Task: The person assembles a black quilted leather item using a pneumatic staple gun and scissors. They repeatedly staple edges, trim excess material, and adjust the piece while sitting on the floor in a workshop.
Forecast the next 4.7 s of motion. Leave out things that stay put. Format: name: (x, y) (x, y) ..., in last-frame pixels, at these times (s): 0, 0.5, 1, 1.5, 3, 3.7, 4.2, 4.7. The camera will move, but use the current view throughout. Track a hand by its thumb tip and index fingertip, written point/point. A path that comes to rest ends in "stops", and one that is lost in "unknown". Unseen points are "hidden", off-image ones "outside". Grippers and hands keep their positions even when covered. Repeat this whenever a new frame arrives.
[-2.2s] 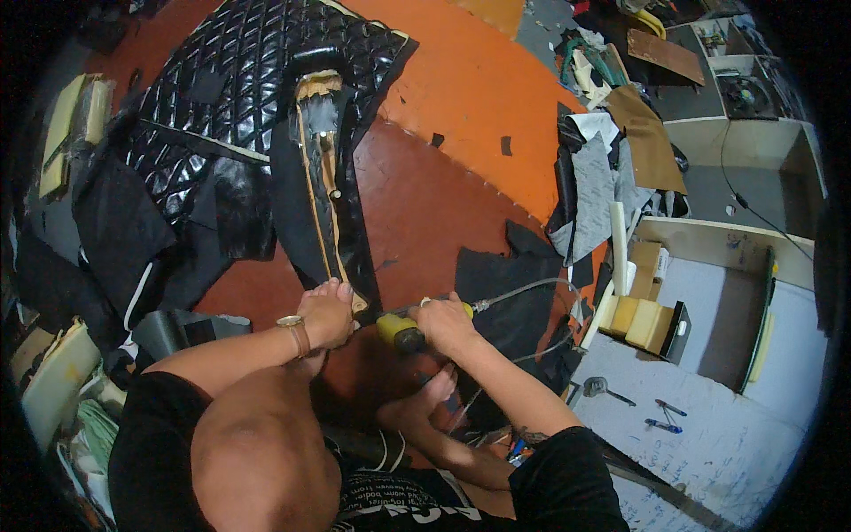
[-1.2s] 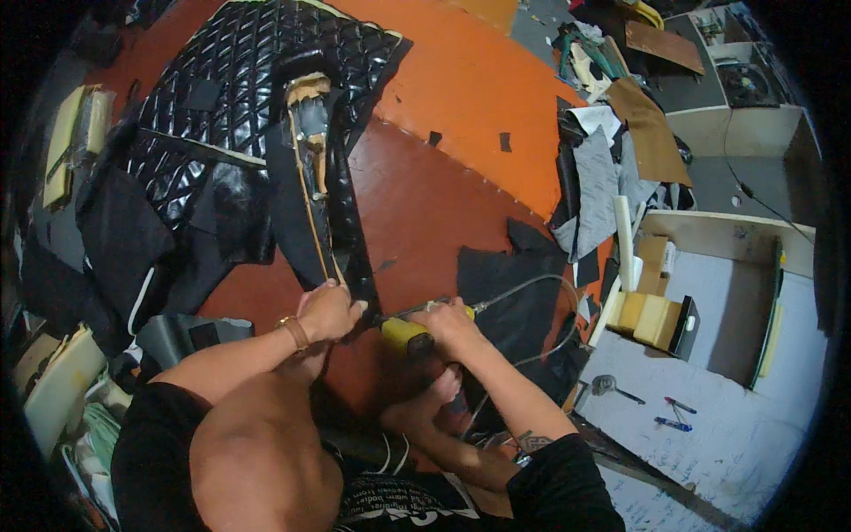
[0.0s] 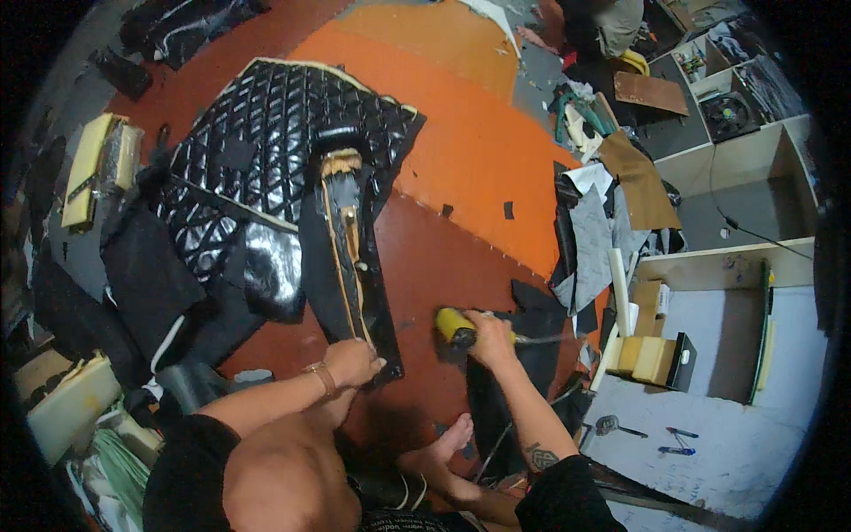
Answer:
yellow pneumatic staple gun: (468, 329) (495, 328) stops
long black leather-covered armrest with two metal rods: (348, 255) (348, 249) (398, 258) (408, 284) (369, 301) (376, 339) (362, 334) (362, 335)
left hand: (384, 363)/(365, 367) (377, 363)/(365, 375) (354, 361)/(346, 379) (319, 368)/(317, 381) (349, 284)/(329, 257) (348, 307)/(334, 303) (394, 330)/(355, 324) (379, 325)/(355, 337)
right hand: (464, 345)/(467, 319) (359, 279)/(369, 256) (402, 282)/(405, 280) (430, 271)/(433, 271) (363, 354)/(387, 326) (351, 400)/(356, 399) (363, 357)/(364, 358) (356, 364)/(360, 361)

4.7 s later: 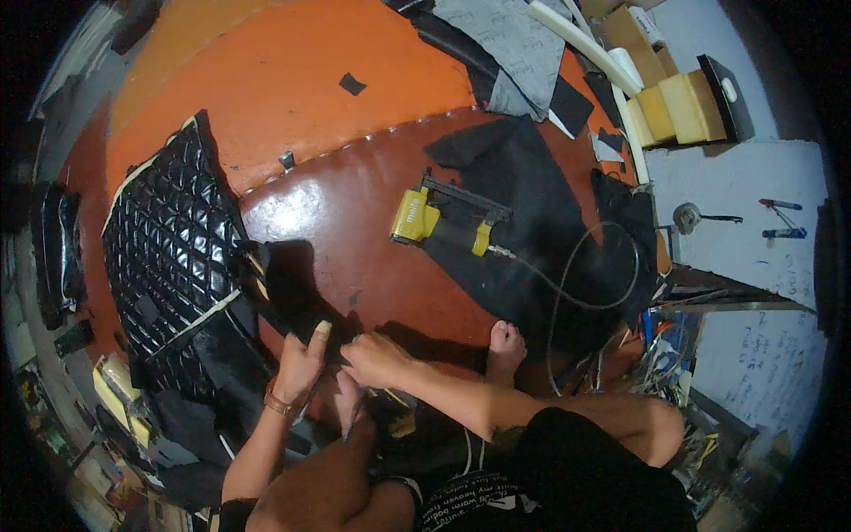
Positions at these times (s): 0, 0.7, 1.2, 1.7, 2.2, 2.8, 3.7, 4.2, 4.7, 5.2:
yellow pneumatic staple gun: (448, 222) (441, 218) (406, 323) (379, 322) (396, 256) (408, 265) (398, 261) (322, 267) (340, 265) (328, 288)
left hand: (326, 325)/(321, 349) (322, 338)/(309, 360) (331, 329)/(324, 346) (331, 327)/(328, 343) (299, 307)/(298, 294) (312, 266)/(305, 289) (295, 286)/(295, 301) (295, 284)/(297, 297) (321, 293)/(321, 314) (310, 308)/(316, 319)
right hand: (346, 367)/(352, 358) (433, 241)/(435, 197) (419, 330)/(383, 308) (385, 331)/(376, 309) (380, 303)/(382, 254) (324, 309)/(335, 304) (423, 283)/(396, 234) (353, 263)/(327, 246) (367, 270)/(347, 250) (353, 283)/(342, 264)

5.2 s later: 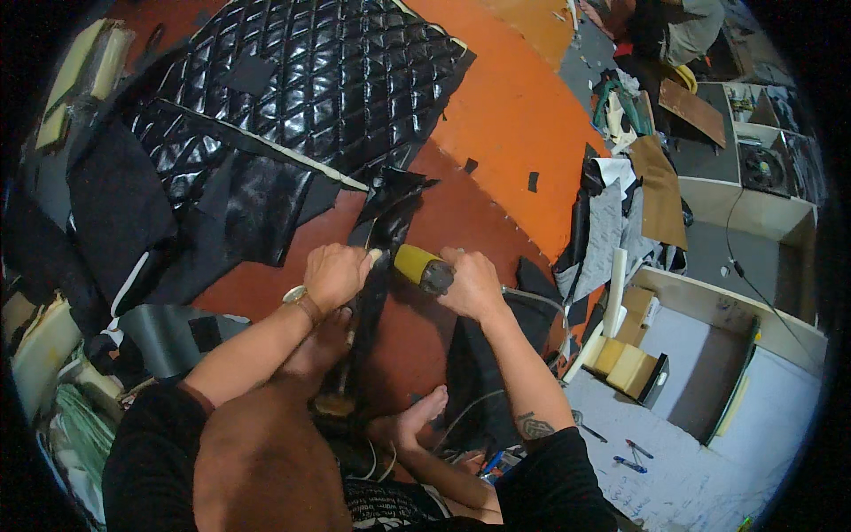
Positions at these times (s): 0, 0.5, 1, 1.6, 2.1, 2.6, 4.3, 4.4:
yellow pneumatic staple gun: (436, 274) (433, 294) (449, 296) (465, 281) (464, 280) (466, 277) (506, 243) (503, 242)
left hand: (373, 257)/(356, 265) (373, 258)/(356, 266) (372, 261)/(353, 266) (442, 178)/(432, 154) (418, 186)/(393, 180) (404, 181)/(379, 188) stops
right hand: (438, 285)/(441, 266) (432, 304)/(439, 287) (439, 306)/(445, 283) (444, 285)/(457, 282) (445, 283)/(453, 277) (451, 288)/(457, 275) (505, 263)/(498, 237) (501, 263)/(494, 237)

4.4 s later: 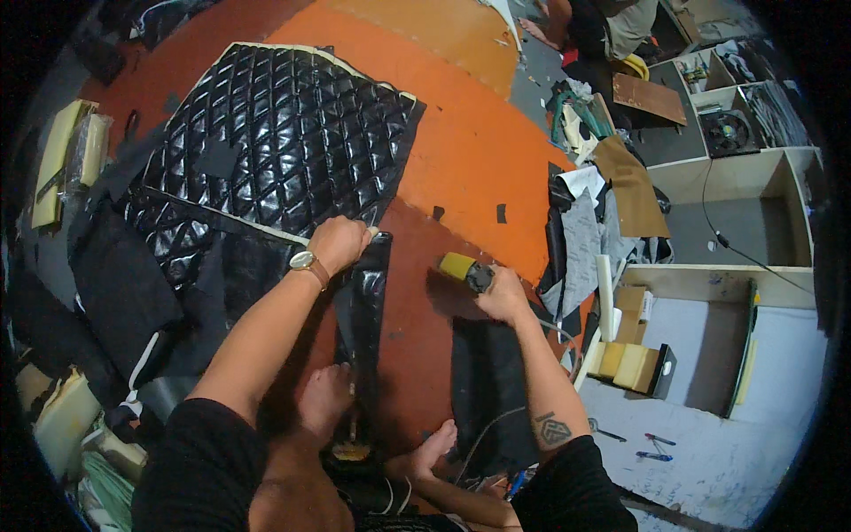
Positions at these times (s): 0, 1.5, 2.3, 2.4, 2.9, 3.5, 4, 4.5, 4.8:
yellow pneumatic staple gun: (477, 274) (437, 248) (444, 290) (444, 290) (435, 260) (418, 263) (459, 302) (474, 343) (474, 343)
left hand: (374, 231)/(356, 241) (375, 223)/(358, 238) (397, 255)/(367, 259) (388, 257)/(364, 263) (371, 254)/(349, 263) (369, 252)/(349, 264) (366, 252)/(345, 262) (356, 242)/(335, 253) (334, 222)/(311, 240)
right hand: (481, 293)/(470, 270) (433, 270)/(432, 249) (433, 309)/(446, 299) (433, 310)/(446, 300) (437, 276)/(431, 254) (434, 280)/(428, 262) (455, 319)/(469, 290) (379, 441)/(389, 432) (358, 440)/(370, 422)

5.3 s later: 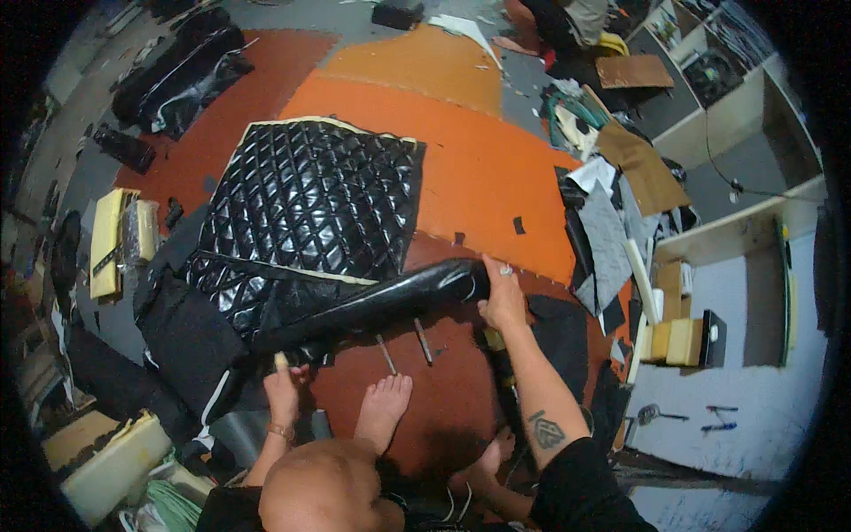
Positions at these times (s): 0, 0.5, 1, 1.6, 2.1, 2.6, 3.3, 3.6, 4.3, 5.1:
long black leather-covered armrest with two metal rods: (372, 310) (379, 317) (376, 333) (378, 327) (363, 261) (370, 290) (413, 339) (398, 350) (394, 367) (408, 319)
left hand: (283, 355)/(298, 372) (345, 356)/(334, 305) (330, 374)/(320, 319) (347, 369)/(329, 314) (317, 298)/(315, 251) (352, 335)/(347, 323) (398, 354)/(394, 329) (385, 359)/(394, 335) (372, 363)/(381, 343) (390, 344)/(378, 321)
right hand: (484, 303)/(489, 257) (478, 323)/(493, 282) (480, 334)/(509, 298) (438, 335)/(416, 283) (411, 275)/(411, 247) (465, 334)/(450, 340) (427, 360)/(420, 358) (409, 390)/(412, 380) (438, 372)/(452, 361) (457, 352)/(448, 352)

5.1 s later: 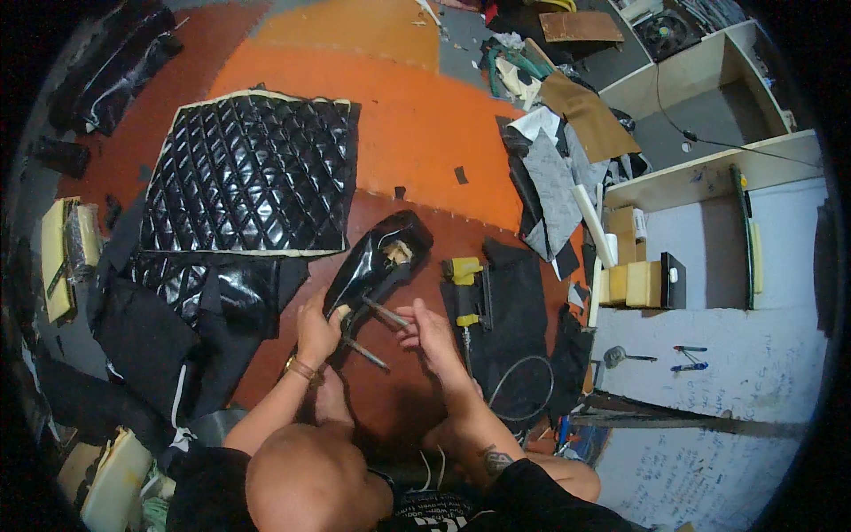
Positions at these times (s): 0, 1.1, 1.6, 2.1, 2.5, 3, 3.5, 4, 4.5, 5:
yellow pneumatic staple gun: (468, 291) (468, 291) (468, 291) (468, 291) (474, 286) (466, 322) (466, 310) (476, 283) stops
long black leather-covered armrest with two metal rods: (356, 283) (365, 335) (360, 335) (365, 330) (362, 328) (355, 329) (351, 329) (360, 330) (374, 337) (327, 300)
left hand: (342, 311)/(326, 290) (375, 339)/(365, 306) (380, 341)/(384, 293) (384, 350)/(397, 306) (382, 349)/(400, 309) (385, 356)/(401, 312) (389, 350)/(390, 308) (336, 358)/(318, 334) (339, 352)/(331, 321) (298, 299)/(291, 306)
right hand: (411, 311)/(402, 312) (396, 295)/(402, 312) (401, 302)/(400, 323) (399, 314)/(398, 333) (460, 307)/(483, 279) (458, 331)/(459, 325) (456, 321)/(462, 311) (435, 284)/(449, 261) (470, 348)/(491, 320) (377, 398)/(394, 386)

